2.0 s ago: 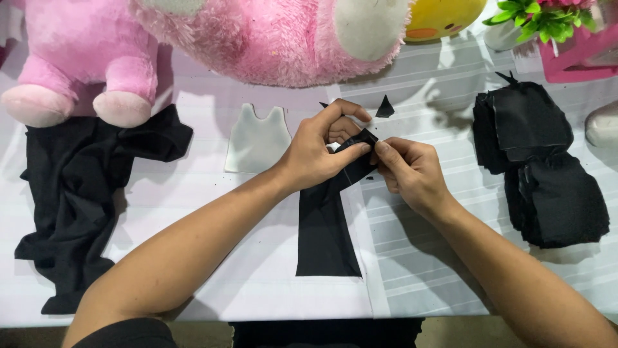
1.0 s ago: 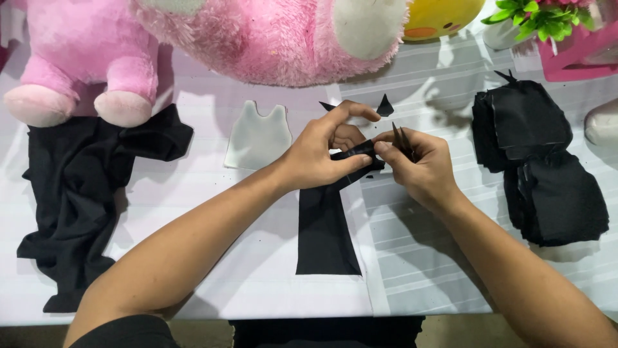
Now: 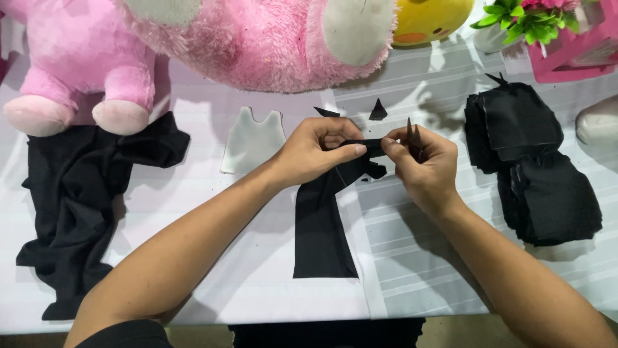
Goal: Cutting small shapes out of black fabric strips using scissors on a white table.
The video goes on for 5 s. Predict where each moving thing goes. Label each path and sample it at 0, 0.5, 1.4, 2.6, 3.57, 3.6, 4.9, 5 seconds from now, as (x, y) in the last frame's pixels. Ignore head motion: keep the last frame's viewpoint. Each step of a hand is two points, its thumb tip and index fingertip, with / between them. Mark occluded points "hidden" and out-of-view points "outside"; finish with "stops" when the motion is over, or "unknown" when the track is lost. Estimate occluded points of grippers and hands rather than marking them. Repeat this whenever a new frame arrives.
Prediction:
small thread snips scissors: (413, 140) (404, 142) (394, 161) (389, 165) stops
left hand: (364, 148)/(368, 141) (352, 137)/(360, 131) (358, 144)/(365, 130) (363, 157)/(370, 142) (365, 165)/(375, 146) stops
right hand: (385, 140)/(384, 146) (381, 146)/(379, 152) (387, 146)/(375, 169) (381, 155)/(377, 178) (377, 157)/(376, 179) (376, 157)/(376, 179) (378, 153)/(389, 181) (376, 156)/(388, 183)

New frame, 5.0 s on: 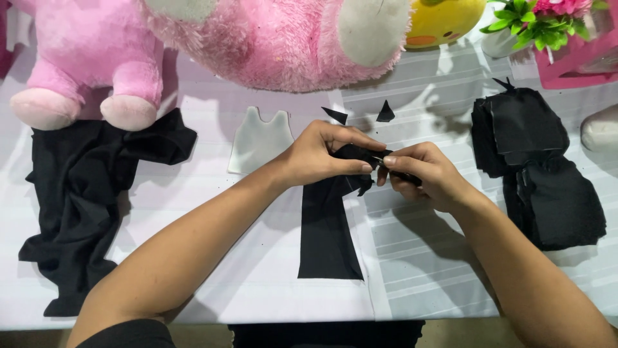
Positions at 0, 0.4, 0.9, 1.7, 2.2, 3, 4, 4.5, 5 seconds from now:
small thread snips scissors: (397, 171) (397, 174) (395, 174) (406, 155) (410, 159) (407, 146) (403, 168) (400, 169) (395, 170)
left hand: (373, 169)/(384, 146) (374, 176)/(387, 153) (374, 177)/(388, 153) (361, 153)/(374, 128) (358, 138)/(379, 134) (364, 145)/(372, 140) (366, 160)/(380, 142) (371, 165)/(386, 147) (371, 165)/(386, 145)
right hand: (384, 158)/(395, 185) (381, 157)/(396, 183) (378, 158)/(397, 185) (391, 150)/(400, 174) (403, 143)/(400, 174) (383, 149)/(383, 152) (393, 156)/(414, 190) (389, 151)/(407, 184) (383, 153)/(401, 182)

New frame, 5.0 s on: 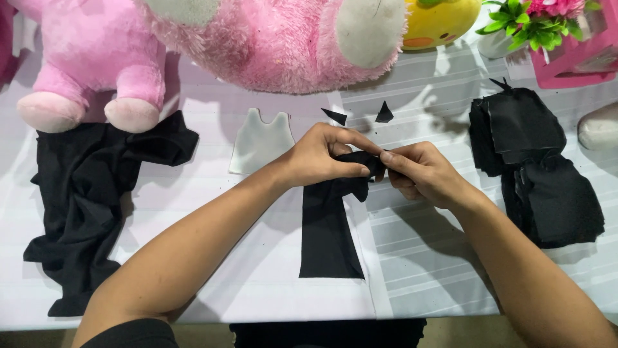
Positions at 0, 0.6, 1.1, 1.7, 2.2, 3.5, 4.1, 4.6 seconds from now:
small thread snips scissors: (394, 169) (390, 167) (389, 168) (386, 167) (384, 164) (377, 161) (377, 162) (381, 157)
left hand: (370, 165)/(385, 144) (371, 167)/(384, 145) (371, 169)/(385, 145) (370, 170)/(384, 146) (371, 171)/(383, 146) (372, 172)/(384, 145) (371, 172)/(384, 144) (366, 156)/(377, 131)
right hand: (382, 153)/(400, 181) (379, 153)/(397, 182) (377, 153)/(394, 181) (377, 154)/(390, 178) (376, 153)/(387, 177) (374, 153)/(383, 177) (373, 155)/(383, 179) (382, 149)/(388, 175)

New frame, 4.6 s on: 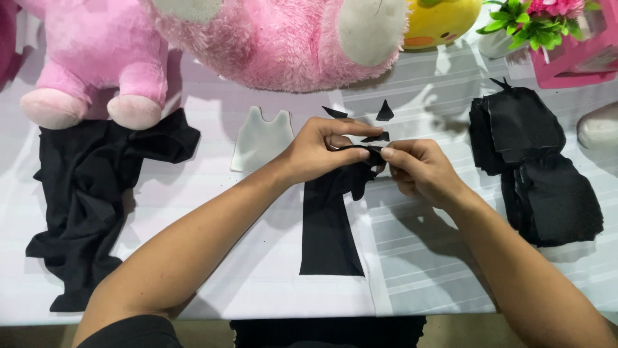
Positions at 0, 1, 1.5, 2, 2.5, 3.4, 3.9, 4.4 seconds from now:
black fabric strip: (328, 209) (335, 194) (350, 198) stops
small thread snips scissors: (382, 155) (401, 123) (399, 121) (418, 125) (408, 125) (411, 118) stops
left hand: (368, 154)/(378, 129) (351, 122)/(357, 108) (372, 131)/(368, 119) (370, 177)/(383, 136) (377, 144)/(377, 137) (375, 153)/(384, 104) (368, 163)/(388, 148) (371, 162)/(386, 145)
right hand: (383, 147)/(389, 173) (386, 146)/(383, 142) (397, 141)/(388, 132) (407, 138)/(412, 106) (395, 145)/(419, 91) (405, 127)/(408, 105) (411, 122)/(412, 103) (406, 123)/(405, 104)

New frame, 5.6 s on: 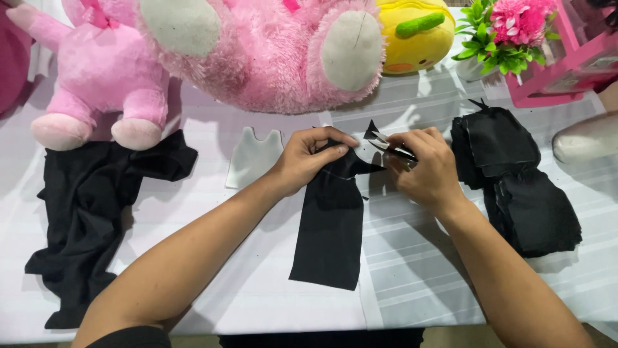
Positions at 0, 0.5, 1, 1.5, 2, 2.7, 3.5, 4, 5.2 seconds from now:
small thread snips scissors: (393, 148) (392, 147) (391, 148) (393, 148) (393, 147) (398, 152) (400, 169) (398, 175) (402, 173)
left hand: (347, 145)/(355, 138) (346, 147)/(356, 140) (347, 147)/(357, 140) (348, 147)/(358, 139) (347, 146)/(357, 137) (343, 144)/(355, 141) (357, 151)/(376, 140) (357, 151)/(370, 139) (367, 182)/(377, 174)
right hand: (392, 158)/(389, 143) (391, 161)/(391, 140) (388, 162)/(389, 140) (387, 160)/(390, 139) (387, 161)/(391, 138) (397, 156)/(396, 148) (380, 159)/(366, 153) (375, 171)/(366, 169) (380, 159)/(378, 165)

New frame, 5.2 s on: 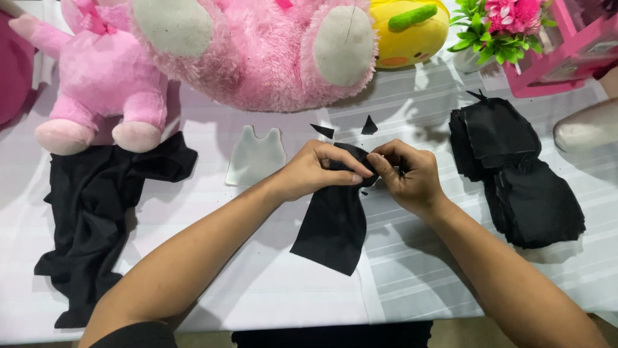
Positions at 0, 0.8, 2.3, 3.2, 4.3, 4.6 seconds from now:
small thread snips scissors: (398, 166) (385, 146) (384, 164) (383, 171) stops
left hand: (362, 176)/(371, 168) (340, 144)/(358, 141) (352, 153)/(362, 142) (351, 157)/(361, 144) (354, 163)/(361, 140) (355, 164)/(363, 141)
right hand: (375, 153)/(373, 159) (381, 153)/(370, 151) (371, 163)/(362, 162) (364, 173)/(363, 172) (377, 159)/(367, 169) (375, 159)/(367, 167)

